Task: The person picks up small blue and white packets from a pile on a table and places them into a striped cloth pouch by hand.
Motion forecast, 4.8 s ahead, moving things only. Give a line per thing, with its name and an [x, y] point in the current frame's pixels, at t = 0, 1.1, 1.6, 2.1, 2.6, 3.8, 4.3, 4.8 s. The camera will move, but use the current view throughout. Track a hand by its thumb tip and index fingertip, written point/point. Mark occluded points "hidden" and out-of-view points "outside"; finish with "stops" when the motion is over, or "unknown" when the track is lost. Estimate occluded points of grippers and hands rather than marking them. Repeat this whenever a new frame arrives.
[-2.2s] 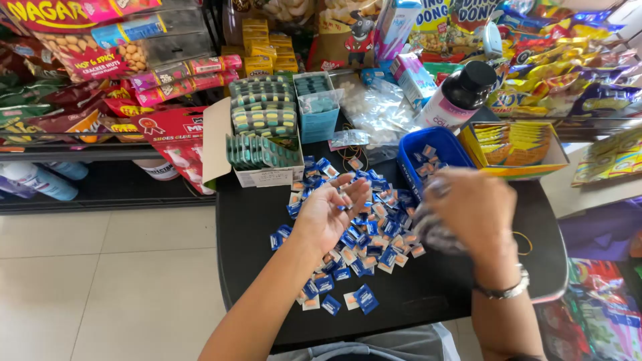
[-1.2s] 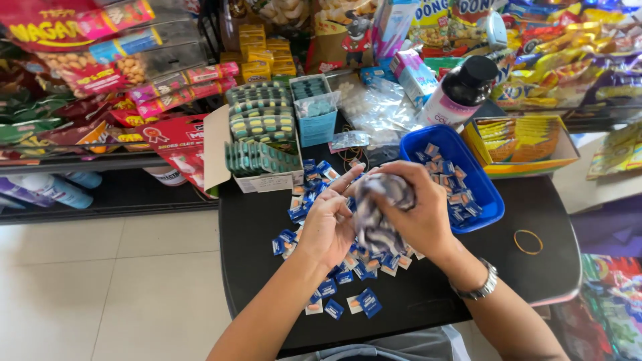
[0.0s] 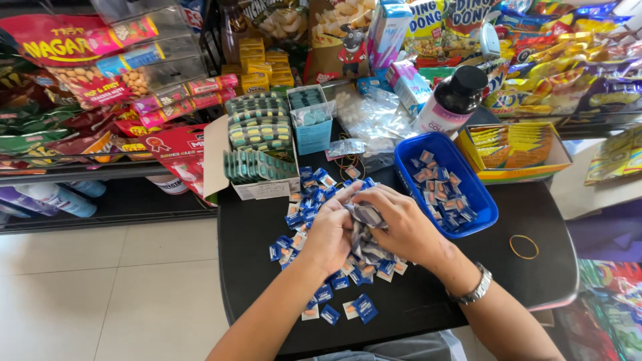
purple and white striped cloth: [365, 229] [363, 222] [360, 229] [370, 220] [367, 218] [388, 220] [403, 247] [447, 189]
handful of small blue and white packets: hidden [340, 207] [340, 206] [339, 206] hidden [339, 211] [390, 173] [359, 196]
left hand: [351, 219]/[360, 183] [336, 214]/[340, 171] [344, 219]/[348, 171] [336, 210]/[349, 177] [351, 192]/[350, 179] [348, 185]/[352, 185] [406, 149]/[411, 152] [349, 180]/[371, 163]
right hand: [371, 223]/[358, 198] [362, 199]/[365, 182] [359, 206]/[358, 186] [371, 190]/[369, 175] [374, 183]/[369, 177] [399, 208]/[399, 184] [404, 269]/[431, 257] [462, 171]/[460, 151]

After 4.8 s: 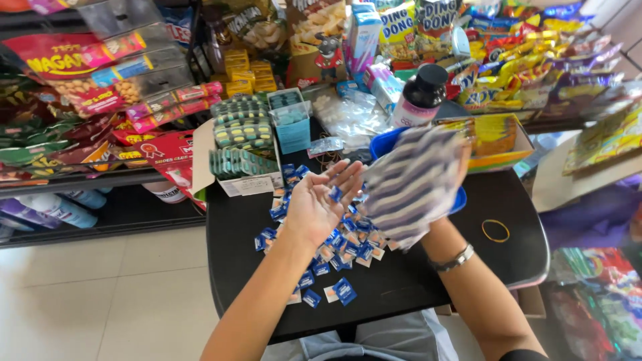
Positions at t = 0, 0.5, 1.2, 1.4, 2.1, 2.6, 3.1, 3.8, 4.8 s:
purple and white striped cloth: [413, 183] [329, 218] [402, 190] [386, 202] [344, 216] [351, 218] [417, 185] [474, 166] [380, 217]
left hand: [325, 179]/[346, 163] [297, 170]/[334, 164] [331, 208]/[332, 175] [331, 197]/[334, 175] [312, 180]/[347, 176] [327, 185]/[350, 188] [364, 183]/[366, 170] [330, 203]/[326, 187] [325, 185]/[323, 179]
right hand: [424, 165]/[424, 148] [326, 207]/[330, 191] [411, 153]/[403, 149] [390, 169]/[383, 158] [338, 209]/[339, 190] [340, 209]/[339, 190] [446, 152]/[437, 139] [444, 147]/[443, 142] [372, 182]/[380, 171]

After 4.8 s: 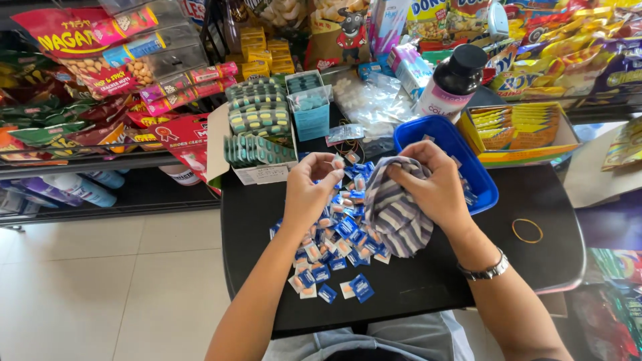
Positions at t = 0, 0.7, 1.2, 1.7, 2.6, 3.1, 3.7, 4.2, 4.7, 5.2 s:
purple and white striped cloth: [396, 206] [373, 199] [380, 197] [368, 191] [380, 194] [373, 192] [371, 196] [380, 191] [370, 196] [371, 235]
handful of small blue and white packets: [336, 163] [342, 186] [346, 203] [339, 202] hidden hidden hidden [358, 176] hidden hidden
left hand: [339, 171]/[338, 165] [359, 183]/[363, 178] [366, 198]/[369, 189] [359, 189]/[367, 184] [354, 180]/[364, 179] [355, 181]/[363, 190] [355, 183]/[365, 176] [352, 181]/[358, 167] [358, 187]/[363, 172] [389, 162]/[395, 150]
right hand: [389, 169]/[398, 158] [371, 187]/[371, 171] [371, 186]/[382, 168] [372, 192]/[373, 175] [380, 185]/[390, 164] [371, 196]/[376, 173] [367, 189]/[378, 173] [382, 175]/[385, 159] [368, 182]/[371, 165] [365, 233]/[362, 214]

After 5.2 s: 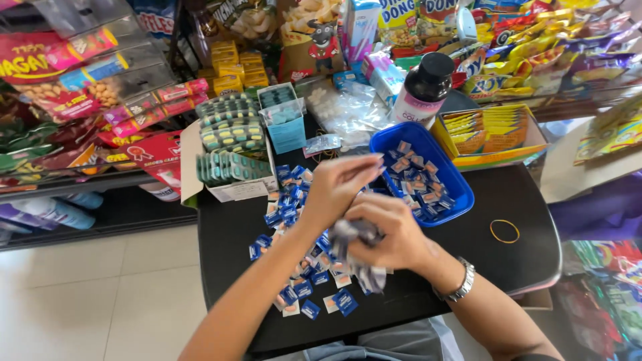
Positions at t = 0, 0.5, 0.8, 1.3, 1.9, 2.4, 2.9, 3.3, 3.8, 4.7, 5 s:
purple and white striped cloth: [357, 247] [457, 182] [464, 165] [428, 171] [425, 162] [418, 162] [390, 179] [343, 194] [346, 188] [355, 194] [363, 189]
handful of small blue and white packets: hidden hidden hidden hidden [332, 241] [325, 216] [318, 194] [330, 183] [345, 168] [346, 175] [346, 176]
left hand: [372, 170]/[377, 158] [391, 168]/[393, 154] [363, 296]/[349, 265] [353, 279]/[356, 263] [352, 245]/[342, 236] [339, 213]/[335, 204] [321, 183]/[321, 181] [328, 182]/[333, 170] [324, 180]/[342, 166] [328, 182]/[347, 175] [342, 187]/[349, 172]
right hand: [352, 245]/[347, 226] [500, 161]/[542, 138] [513, 134]/[488, 127] [470, 153]/[431, 130] [485, 140]/[434, 119] [471, 131]/[417, 121] [408, 161]/[389, 152] [339, 205]/[340, 179] [357, 199]/[345, 179] [347, 184]/[352, 171] [357, 177]/[360, 163]

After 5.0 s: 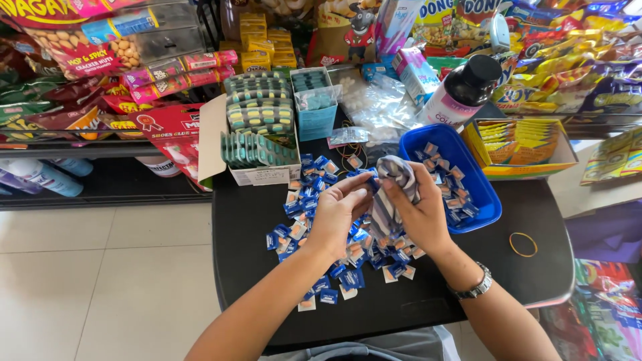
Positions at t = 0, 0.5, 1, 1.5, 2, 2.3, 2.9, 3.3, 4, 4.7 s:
purple and white striped cloth: [391, 197] [374, 201] [370, 200] [376, 210] [373, 197] [376, 205] [375, 214] [350, 213] [360, 199] [441, 174]
handful of small blue and white packets: [369, 179] [362, 173] [361, 185] [361, 195] [356, 198] [353, 200] [348, 203] hidden hidden hidden
left hand: [364, 190]/[372, 175] [362, 201]/[379, 191] [362, 196]/[373, 176] [355, 199]/[366, 181] [355, 189]/[361, 171] [349, 187]/[351, 170] [344, 191]/[356, 172] [321, 168]/[353, 161] [334, 169]/[365, 168] [338, 176]/[346, 155]
right hand: [387, 183]/[391, 169] [377, 203]/[376, 178] [379, 212]/[369, 188] [372, 224]/[372, 210] [369, 218]/[370, 191] [370, 215]/[372, 197] [370, 230]/[377, 210] [358, 236]/[348, 215] [370, 228]/[357, 207] [444, 183]/[457, 164]

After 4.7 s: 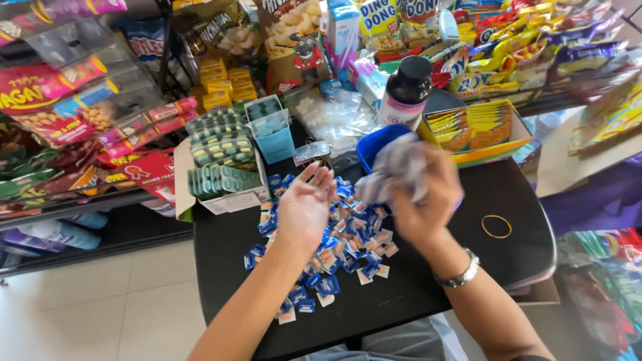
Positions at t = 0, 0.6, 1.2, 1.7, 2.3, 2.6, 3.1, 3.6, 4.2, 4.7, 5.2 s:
purple and white striped cloth: [394, 173] [448, 160] [422, 169] [427, 168] [418, 169] [416, 168] [414, 166] [407, 172] [364, 198] [356, 202] [349, 209]
handful of small blue and white packets: hidden hidden hidden hidden hidden [369, 200] hidden hidden [330, 194] [336, 198] hidden
left hand: [312, 190]/[317, 169] [345, 196]/[339, 165] [335, 204]/[339, 193] [348, 200]/[356, 189] [364, 214]/[368, 206] [365, 204]/[366, 198] [368, 200]/[363, 206] [374, 203]/[367, 200] [337, 192]/[340, 190] [330, 197]/[340, 190] [343, 207]/[349, 201]
right hand: [400, 181]/[406, 162] [450, 161]/[462, 143] [424, 171]/[430, 154] [427, 169]/[436, 153] [419, 174]/[425, 155] [419, 170]/[424, 153] [417, 171]/[424, 156] [411, 179]/[415, 160] [362, 197]/[357, 184] [353, 200]/[350, 184] [345, 214]/[348, 198]

